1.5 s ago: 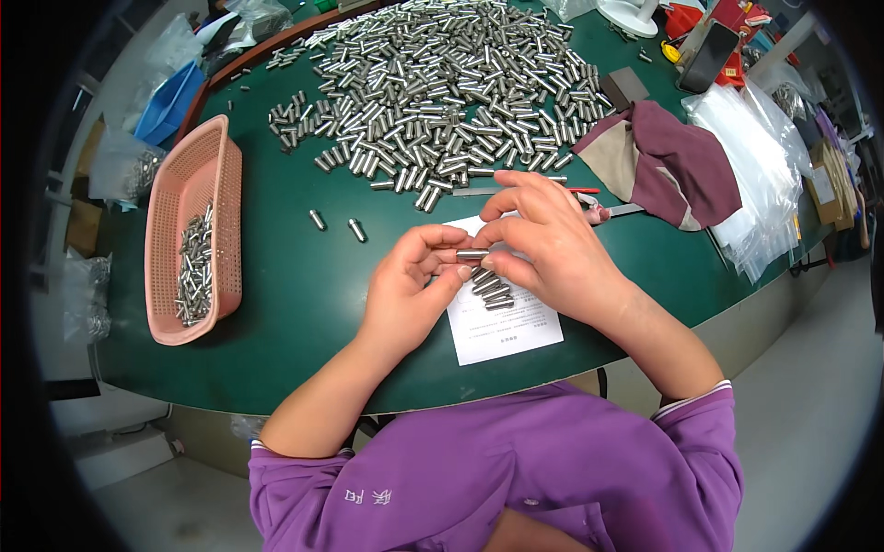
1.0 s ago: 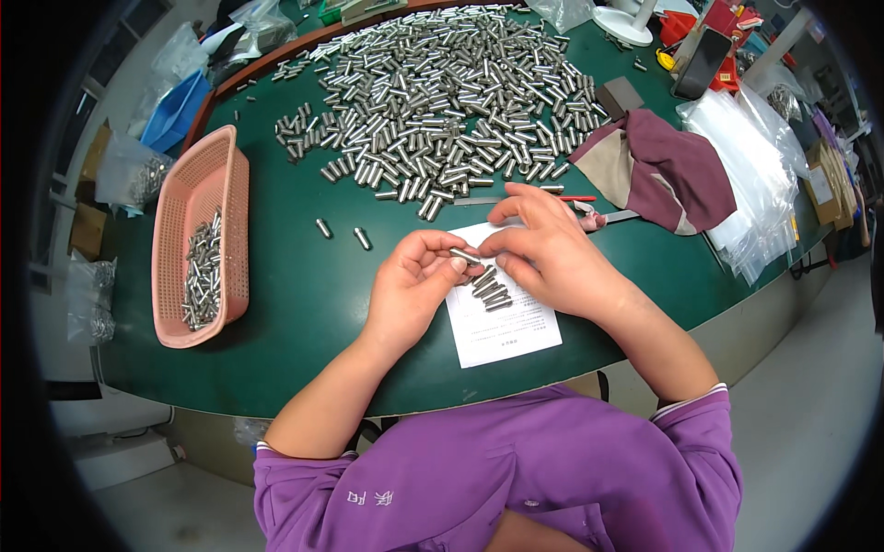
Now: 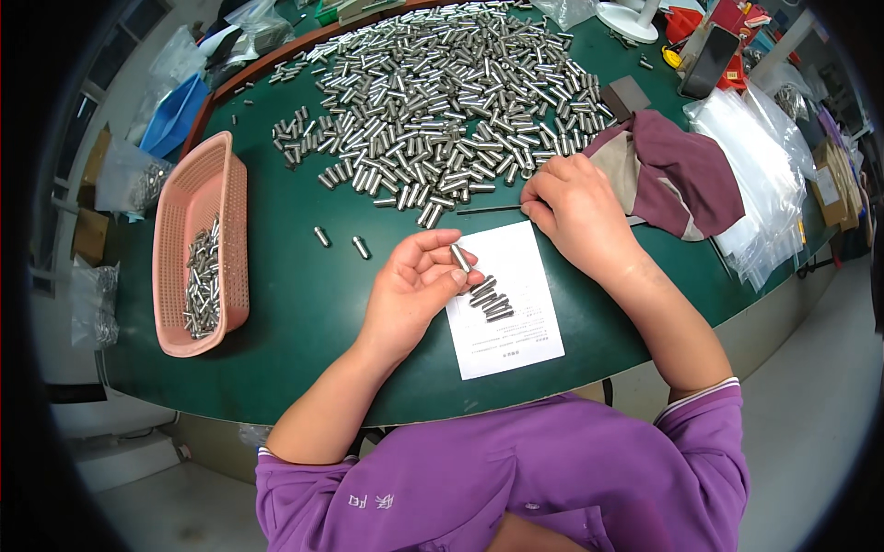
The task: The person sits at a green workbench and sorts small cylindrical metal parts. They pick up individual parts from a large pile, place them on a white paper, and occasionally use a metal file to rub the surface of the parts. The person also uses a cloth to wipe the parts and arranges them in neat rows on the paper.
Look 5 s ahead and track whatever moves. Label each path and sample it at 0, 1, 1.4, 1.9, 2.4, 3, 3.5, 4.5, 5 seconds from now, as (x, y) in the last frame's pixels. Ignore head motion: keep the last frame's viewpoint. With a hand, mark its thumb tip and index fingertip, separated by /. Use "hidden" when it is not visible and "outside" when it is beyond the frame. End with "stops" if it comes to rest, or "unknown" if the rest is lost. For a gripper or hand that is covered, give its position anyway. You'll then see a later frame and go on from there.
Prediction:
flat metal file with red handle: (522, 207) (528, 213) (497, 247) (522, 233) (511, 239) (479, 251) (536, 221) (485, 256) (534, 223)
right hand: (534, 204)/(538, 199) (544, 220)/(544, 213) (496, 253)/(505, 248) (520, 235)/(527, 233) (498, 246)/(509, 244) (482, 250)/(491, 245) (522, 228)/(530, 230) (486, 252)/(494, 246) (523, 228)/(528, 229)

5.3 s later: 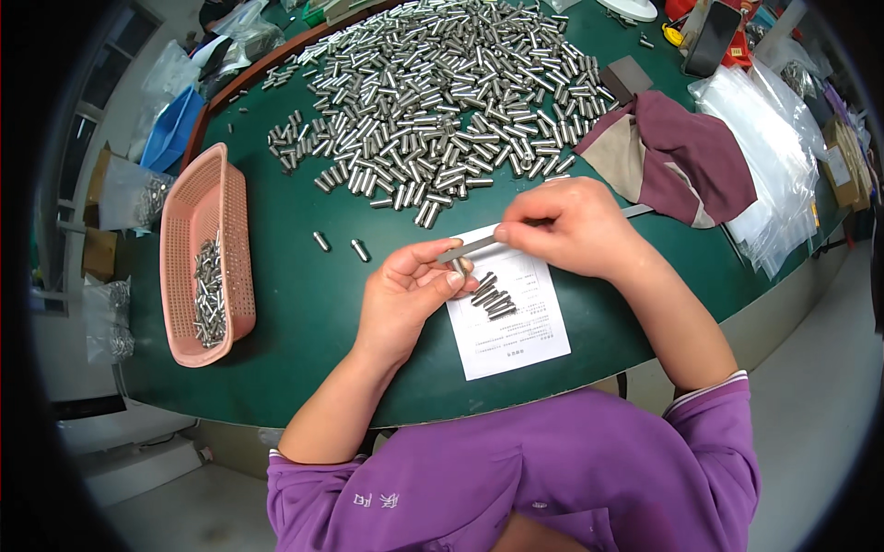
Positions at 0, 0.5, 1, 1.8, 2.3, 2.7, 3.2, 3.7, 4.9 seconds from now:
flat metal file with red handle: (508, 235) (530, 191) (544, 187) (352, 281) (536, 244) (518, 255) (538, 262) (555, 315) (540, 286)
small steel cylinder: (457, 264) (355, 219) (85, 425) hidden hidden hidden hidden hidden hidden
left hand: (458, 273)/(459, 241) (362, 231)/(354, 212) (95, 432)/(102, 418) unknown
right hand: (499, 238)/(508, 234) (526, 194)/(534, 192) (525, 203)/(528, 170) (232, 153)/(138, 200) (542, 259)/(534, 243) (523, 272)/(513, 264) (536, 286)/(529, 279) (539, 354)/(541, 317) (523, 317)/(534, 284)

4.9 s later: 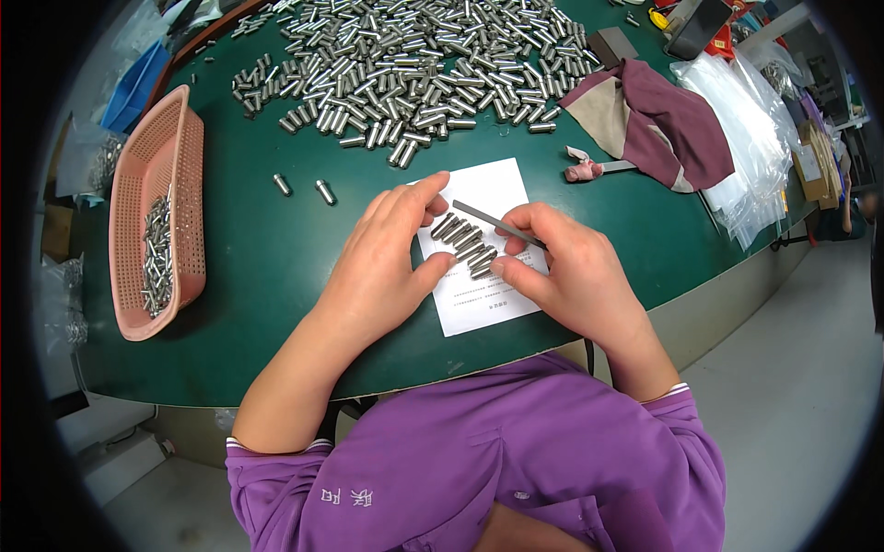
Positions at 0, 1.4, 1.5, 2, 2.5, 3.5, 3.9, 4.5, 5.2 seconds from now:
flat metal file with red handle: (522, 235) (511, 178) (512, 171) (491, 176) (500, 168) (465, 185) (463, 179) (492, 178) (513, 159)
small steel cylinder: hidden (470, 205) (466, 194) (438, 196) (427, 183) (434, 197) (433, 194) stops
bunch of small steel cylinders: (477, 255) (473, 237) stops
bunch of a few steel cylinders: (449, 229) (439, 220) stops
left hand: (440, 260)/(446, 176) (440, 239)/(432, 167) (446, 228)/(440, 180) (433, 200)/(442, 168) (426, 195)/(427, 161) (431, 207)/(431, 172) stops
right hand: (504, 269)/(517, 232) (487, 216)/(482, 192) (481, 209)/(480, 185) (453, 213)/(461, 186) (493, 176)/(495, 163) (453, 189)/(474, 166) (454, 186)/(474, 166) (478, 184)/(496, 164) (501, 165)/(517, 153)

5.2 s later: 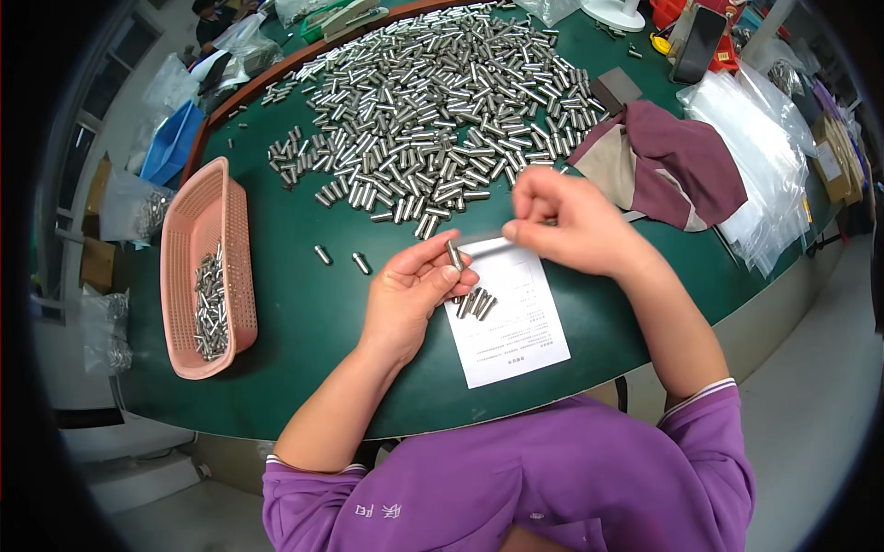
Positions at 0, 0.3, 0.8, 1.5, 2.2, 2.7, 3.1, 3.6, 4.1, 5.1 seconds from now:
flat metal file with red handle: (522, 229) (509, 237) (477, 251) (527, 241) (534, 230) stops
small steel cylinder: (454, 255) (459, 258) (455, 257) (461, 248) (466, 250) (522, 307) (520, 336) hidden hidden hidden
bunch of small steel cylinders: (479, 304) (479, 304) (479, 304) (479, 304) (479, 304) (479, 304) (479, 304) (487, 316) (482, 311) (506, 330)
bunch of a few steel cylinders: (455, 285) (455, 285) (455, 285) (455, 285) (465, 296) (476, 303) (476, 300) (463, 288) (459, 285) (491, 297)
left hand: (454, 267)/(452, 234) (454, 267)/(457, 232) (452, 268)/(458, 234) (426, 272)/(426, 263) (462, 321)/(470, 277) (468, 324)/(484, 283) (478, 335)/(490, 263) (452, 313)/(463, 237) (449, 306)/(459, 233) (466, 326)/(477, 251)
right hand: (514, 233)/(530, 218) (491, 245)/(508, 228) (474, 253)/(490, 231) (524, 240)/(525, 230) (464, 230)/(447, 218) (534, 319)/(529, 299) (539, 332)/(538, 317) (515, 325)/(514, 293) (511, 322)/(506, 289) (525, 347)/(524, 318)

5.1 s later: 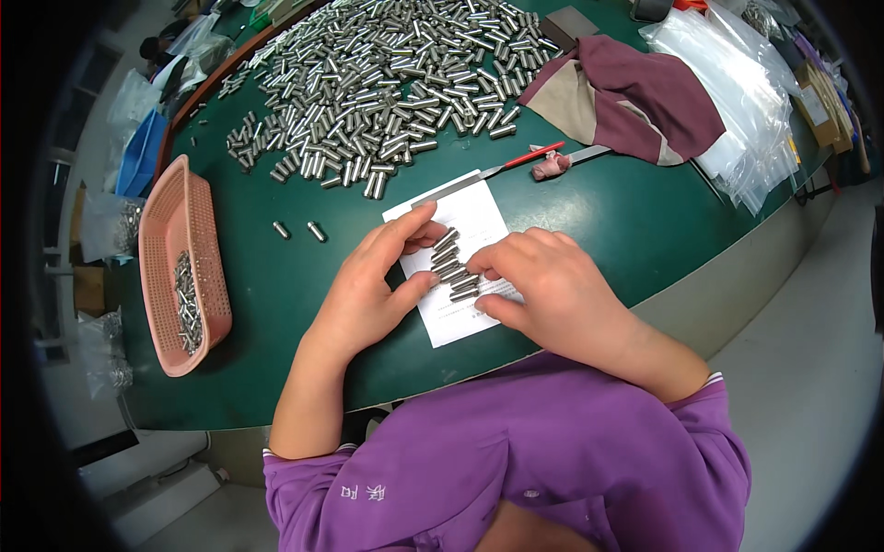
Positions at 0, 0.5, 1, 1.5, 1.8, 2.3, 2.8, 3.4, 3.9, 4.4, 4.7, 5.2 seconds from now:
bunch of small steel cylinders: (460, 280) (473, 260) (475, 254) (466, 254) (470, 262) (474, 270) (475, 277) (466, 263) (508, 209) (287, 233) (182, 277) hidden
bunch of a few steel cylinders: (446, 248) (456, 285) (434, 278) (435, 263) (441, 270) (441, 270) (435, 258) (442, 263) (444, 261) (446, 259) stops
left hand: (430, 284)/(428, 202) (434, 290)/(454, 208) (448, 302)/(436, 257) (447, 281)/(440, 249) (455, 285)/(449, 256) (462, 290)/(449, 225) (442, 302)/(437, 230) (435, 277)/(444, 253) (432, 274)/(447, 259) (445, 270)/(454, 252) (457, 272)/(460, 228) (431, 267)/(439, 226)
right hand: (492, 300)/(485, 268) (500, 265)/(476, 237) (494, 268)/(473, 238) (488, 268)/(473, 237) (487, 269)/(480, 243) (490, 279)/(482, 255) (512, 284)/(481, 241) (479, 271)/(464, 249) (514, 191)/(482, 185) (281, 234)/(276, 227) (184, 282)/(180, 268) (452, 212)/(441, 194)

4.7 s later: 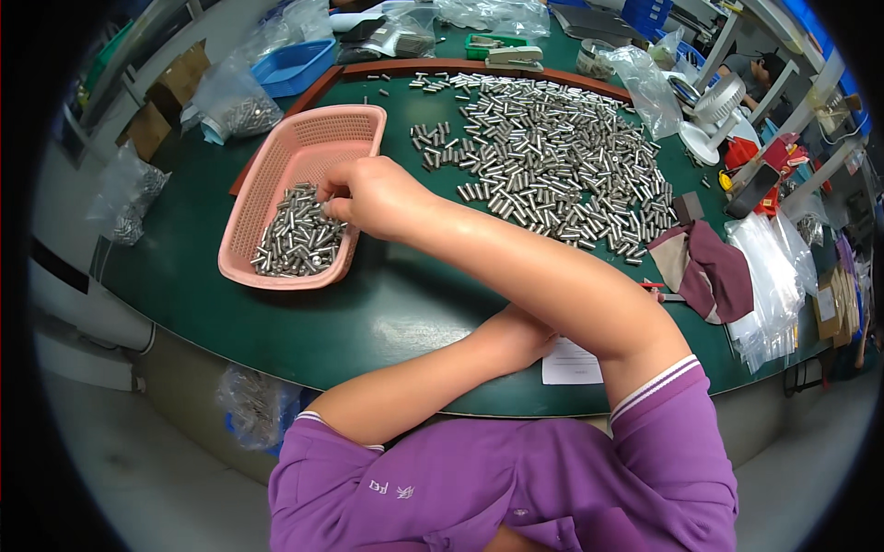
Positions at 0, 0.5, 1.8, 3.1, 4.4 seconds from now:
bunch of a few steel cylinders: (560, 325) (562, 324) hidden (339, 186) hidden
left hand: (564, 338)/(578, 309) (548, 327)/(572, 301) (558, 353)/(583, 332) (361, 190)/(363, 170) (539, 175)/(537, 159)
right hand: (331, 211)/(330, 196) (594, 296)/(588, 281) (619, 313)/(626, 299) (614, 235)/(613, 209) (545, 174)/(543, 158)

